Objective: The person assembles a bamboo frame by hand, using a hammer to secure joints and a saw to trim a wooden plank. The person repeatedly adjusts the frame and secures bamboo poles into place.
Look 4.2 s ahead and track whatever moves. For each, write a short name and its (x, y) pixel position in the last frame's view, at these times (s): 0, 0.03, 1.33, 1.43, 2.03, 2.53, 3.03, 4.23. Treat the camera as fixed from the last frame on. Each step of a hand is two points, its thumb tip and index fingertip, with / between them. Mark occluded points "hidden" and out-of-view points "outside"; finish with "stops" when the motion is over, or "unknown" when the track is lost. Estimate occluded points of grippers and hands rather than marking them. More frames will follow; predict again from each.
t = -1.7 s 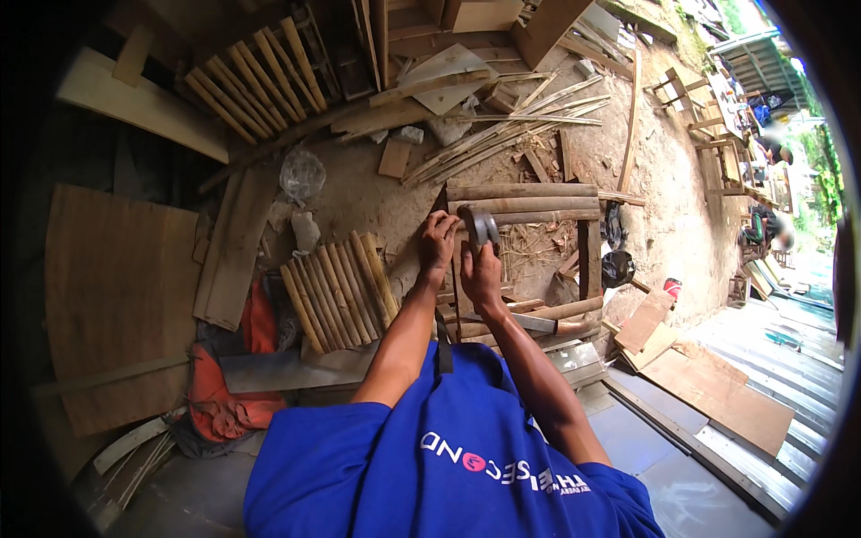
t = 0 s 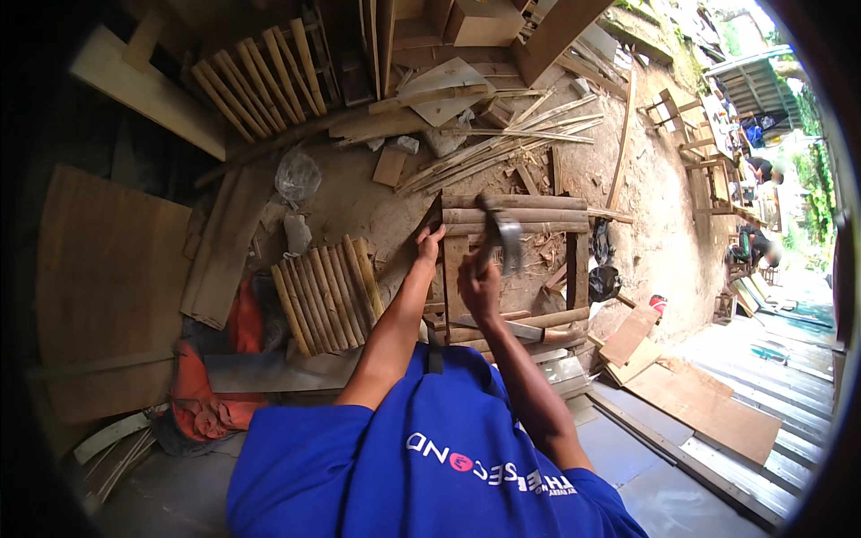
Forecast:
claw hammer with wooden handle: (492, 245) (482, 246) (471, 245) (472, 250) (468, 248) (504, 221) (556, 218) (493, 229)
left hand: (441, 226)/(439, 223) (440, 226)/(439, 225) (424, 222)/(441, 222) stops
right hand: (472, 254)/(473, 248) (465, 258)/(468, 257) (459, 255)/(465, 266) (460, 262)/(467, 275) (454, 262)/(461, 275) (467, 244)/(470, 261) (514, 234)/(509, 253) (469, 262)/(466, 267)

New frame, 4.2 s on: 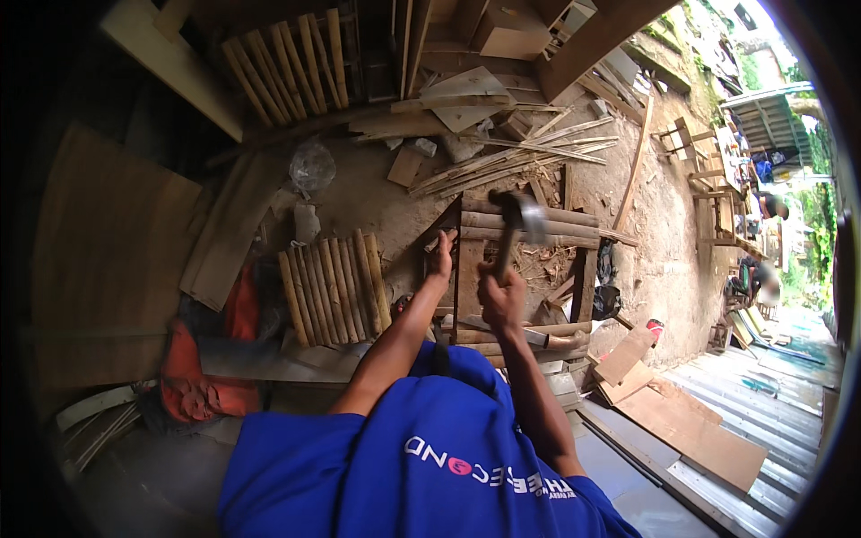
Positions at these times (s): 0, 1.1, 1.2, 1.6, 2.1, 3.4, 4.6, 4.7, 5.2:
claw hammer with wooden handle: (510, 239) (477, 254) (490, 247) (521, 241) (539, 214) (510, 231) (511, 283) (518, 300) (483, 267)
right hand: (484, 269)/(480, 274) (461, 270)/(467, 284) (471, 267)/(476, 284) (480, 246)/(483, 262) (497, 237)/(497, 259) (480, 240)/(480, 259) (487, 298)/(489, 318) (503, 302)/(504, 323) (499, 254)/(497, 264)

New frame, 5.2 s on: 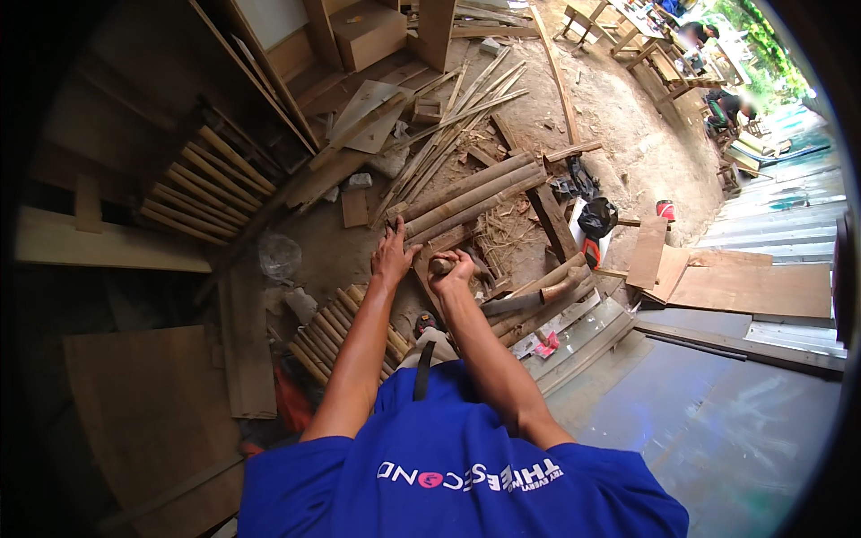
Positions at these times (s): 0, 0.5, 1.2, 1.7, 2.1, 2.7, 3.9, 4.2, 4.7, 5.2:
claw hammer with wooden handle: (447, 265) (453, 270) (563, 355) (595, 334) (576, 303) (449, 379) (372, 364) stops
left hand: (419, 246)/(399, 215) (419, 247)/(395, 219) (476, 224)/(447, 185) (474, 222)/(445, 182) (447, 270)/(423, 245) (437, 375)/(441, 367) (383, 371)/(368, 368) (389, 381)/(377, 376) (372, 380)/(374, 374) (459, 315)/(461, 311)
right hand: (455, 244)/(457, 255) (454, 252)/(462, 266) (561, 354)/(562, 371) (588, 337)/(584, 353) (566, 319)/(566, 334) (488, 386)/(486, 365) (406, 364)/(411, 351) (405, 362)/(416, 349) (427, 386)/(431, 386) (573, 329)/(574, 328)

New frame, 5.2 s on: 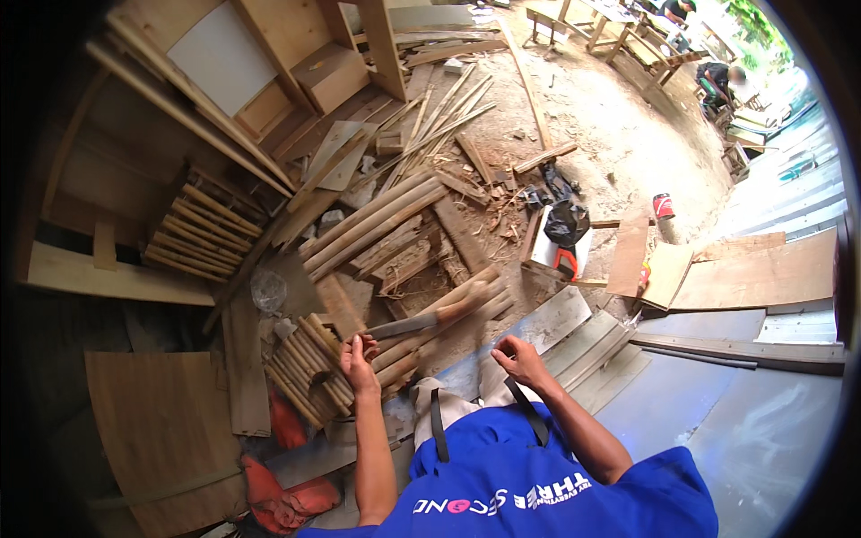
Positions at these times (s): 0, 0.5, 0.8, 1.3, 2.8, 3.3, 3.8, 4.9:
long split bamboo strip: (430, 139) (430, 139) (430, 139) (430, 139) (432, 181) (449, 201) (375, 183) (418, 293)
left hand: (356, 336)/(361, 333) (505, 264)/(509, 262) (485, 230)/(484, 226) (437, 169)/(436, 167) (433, 182)/(435, 184) (422, 165)/(426, 172) (389, 111)/(389, 114) (403, 320)/(408, 312)
right hand: (493, 350)/(498, 348) (571, 285)/(571, 288) (551, 257)/(552, 260) (526, 170)/(526, 173) (437, 148)/(430, 143) (464, 141)/(455, 137) (482, 107)/(492, 116) (483, 223)/(475, 223)

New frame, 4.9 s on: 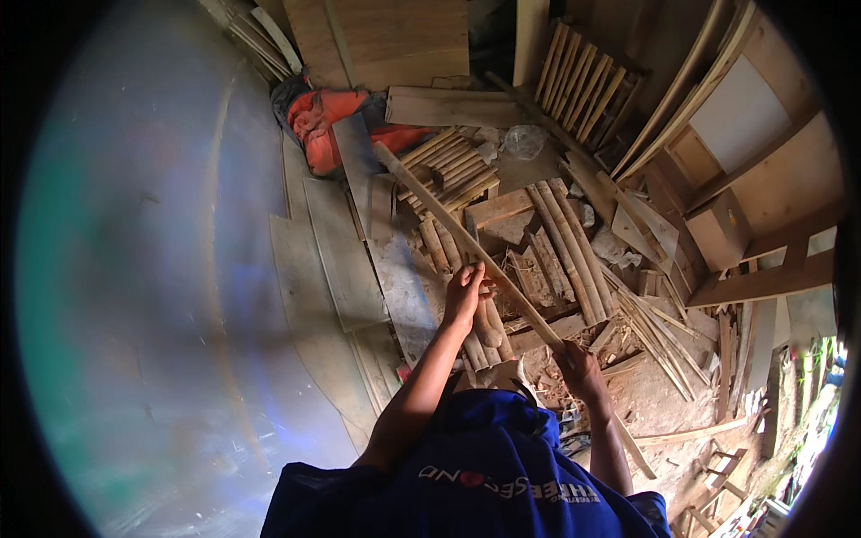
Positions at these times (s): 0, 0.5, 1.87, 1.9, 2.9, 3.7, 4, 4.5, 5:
long split bamboo strip: (504, 285) (440, 281) (542, 324) (546, 320) (530, 273) (562, 334) (578, 337) stops
left hand: (483, 264)/(489, 270) (429, 253)/(447, 259) (463, 172)/(452, 154) (462, 170)/(451, 154) (443, 211)/(442, 199) (507, 201)/(511, 183) (515, 189)/(515, 179) (514, 190)/(514, 188) (515, 191)/(516, 187)
right hand: (555, 355)/(558, 348) (463, 321)/(472, 305) (548, 365)/(564, 360) (551, 360)/(566, 355) (554, 309)/(575, 294) (568, 391)/(584, 384) (583, 394)/(598, 386) (588, 392)/(599, 385) (587, 381)/(602, 375)

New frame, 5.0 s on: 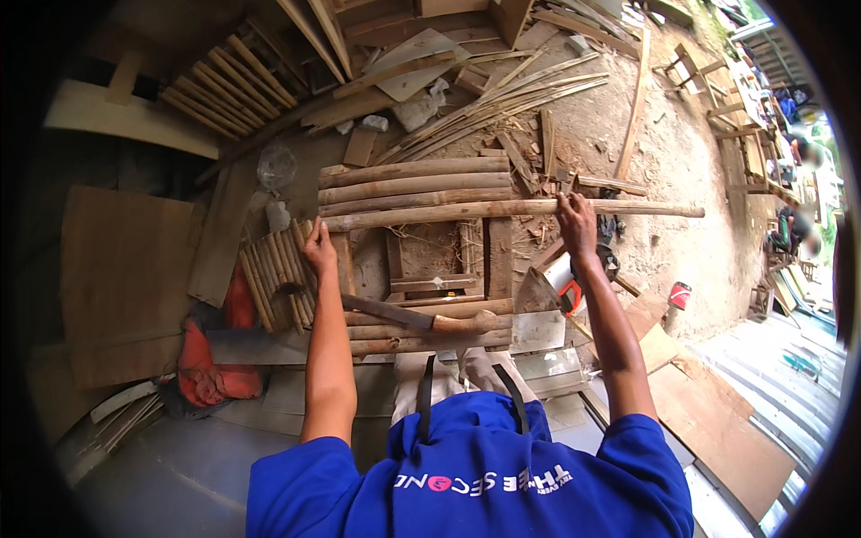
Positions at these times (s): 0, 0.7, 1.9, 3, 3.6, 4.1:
long split bamboo strip: (511, 207) (500, 206) (503, 205) (502, 205) (498, 240) (421, 227)
left hand: (323, 222)/(319, 217) (323, 220)/(320, 214) (324, 216)/(321, 211) (325, 217)/(323, 213) (348, 274)/(329, 252) (348, 363)/(347, 368)
right hand: (563, 211)/(564, 192) (548, 214)/(554, 194) (531, 212)/(533, 195) (532, 211)/(531, 194) (529, 242)/(516, 227) (438, 316)/(434, 288)

